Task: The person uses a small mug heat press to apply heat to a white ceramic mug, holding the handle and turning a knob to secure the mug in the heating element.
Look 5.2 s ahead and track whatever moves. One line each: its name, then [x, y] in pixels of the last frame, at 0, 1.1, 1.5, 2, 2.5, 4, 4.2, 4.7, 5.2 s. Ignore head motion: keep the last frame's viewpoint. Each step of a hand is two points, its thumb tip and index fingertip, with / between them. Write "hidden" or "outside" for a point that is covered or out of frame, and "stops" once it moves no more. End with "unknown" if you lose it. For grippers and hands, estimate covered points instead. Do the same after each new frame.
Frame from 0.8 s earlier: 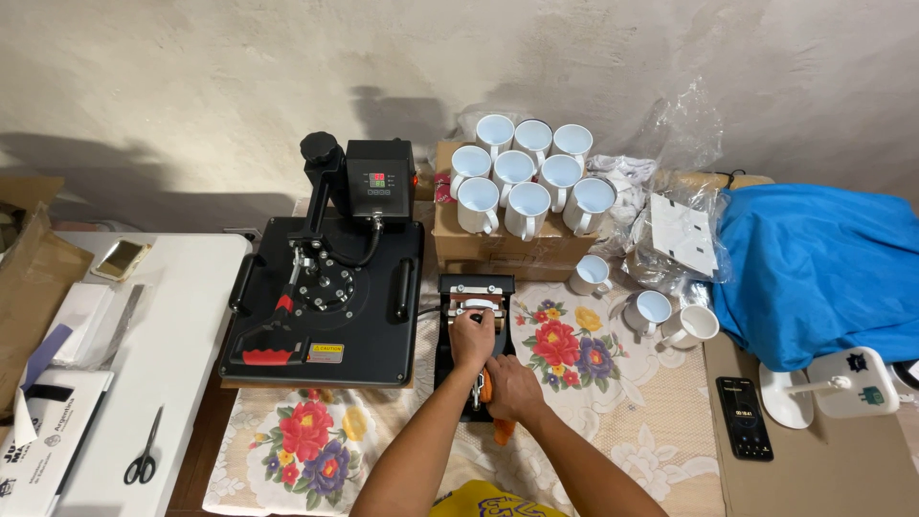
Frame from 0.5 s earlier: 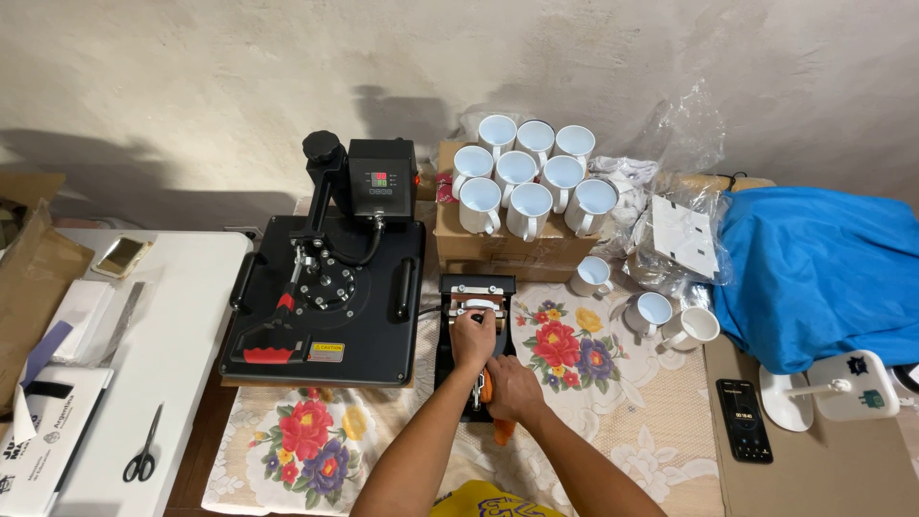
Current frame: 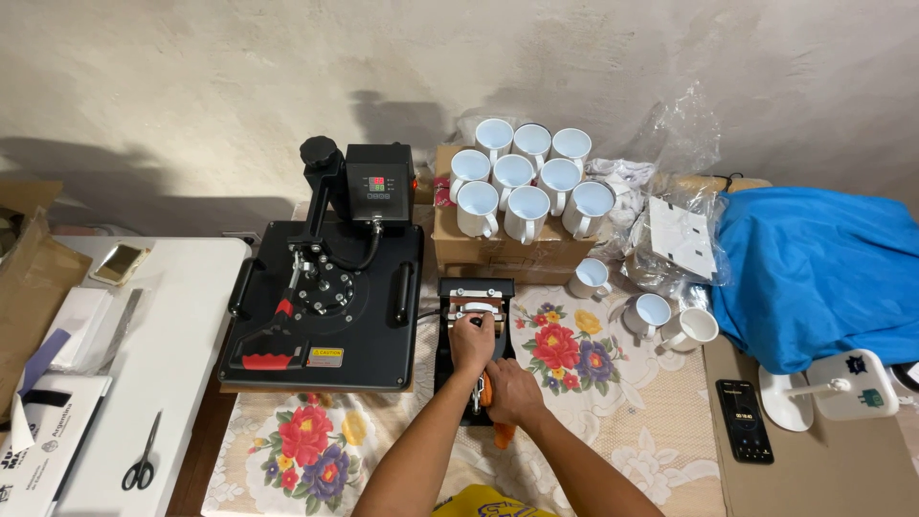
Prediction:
black mug press lever handle: [475, 333] [475, 332] [474, 332] [474, 333] [475, 334] [479, 343] [480, 343] [483, 393] [474, 483]
left hand: [486, 315]/[489, 336] [485, 313]/[487, 335] [485, 313]/[487, 335] [486, 316]/[488, 337] [495, 316]/[495, 330] [499, 322]/[498, 330] [500, 322]/[498, 332] [511, 383]/[496, 405] [484, 502]/[467, 453]

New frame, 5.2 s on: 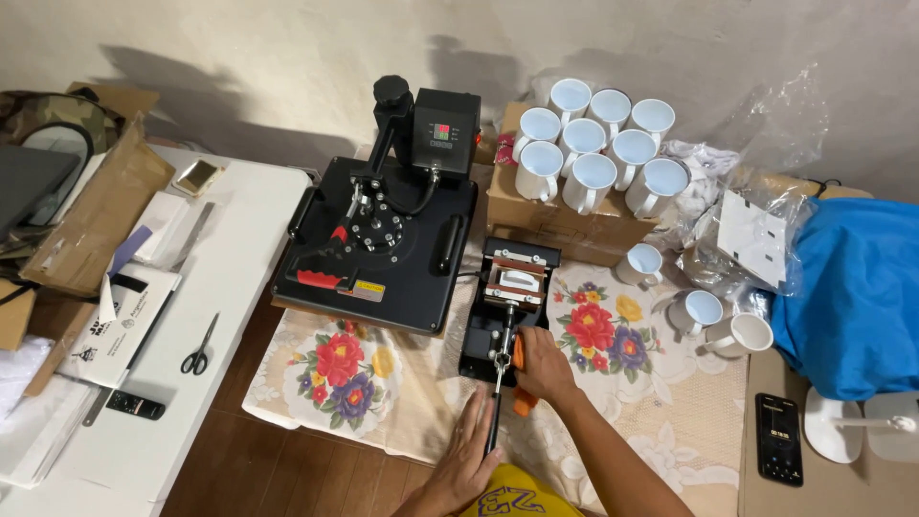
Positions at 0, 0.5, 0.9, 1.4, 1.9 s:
black mug press lever handle: [492, 429] [476, 411] [480, 417] [487, 418] [494, 434]
orange cloth: [523, 381] [538, 344] [504, 301] [521, 311] [532, 317]
left hand: [499, 448]/[491, 401] [487, 425]/[479, 429] [492, 430]/[485, 427] [499, 435]/[488, 437] [505, 446]/[493, 443]
right hand: [521, 369]/[519, 336] [547, 337]/[553, 310] [488, 285]/[501, 263] [508, 289]/[507, 270] [543, 312]/[533, 285]

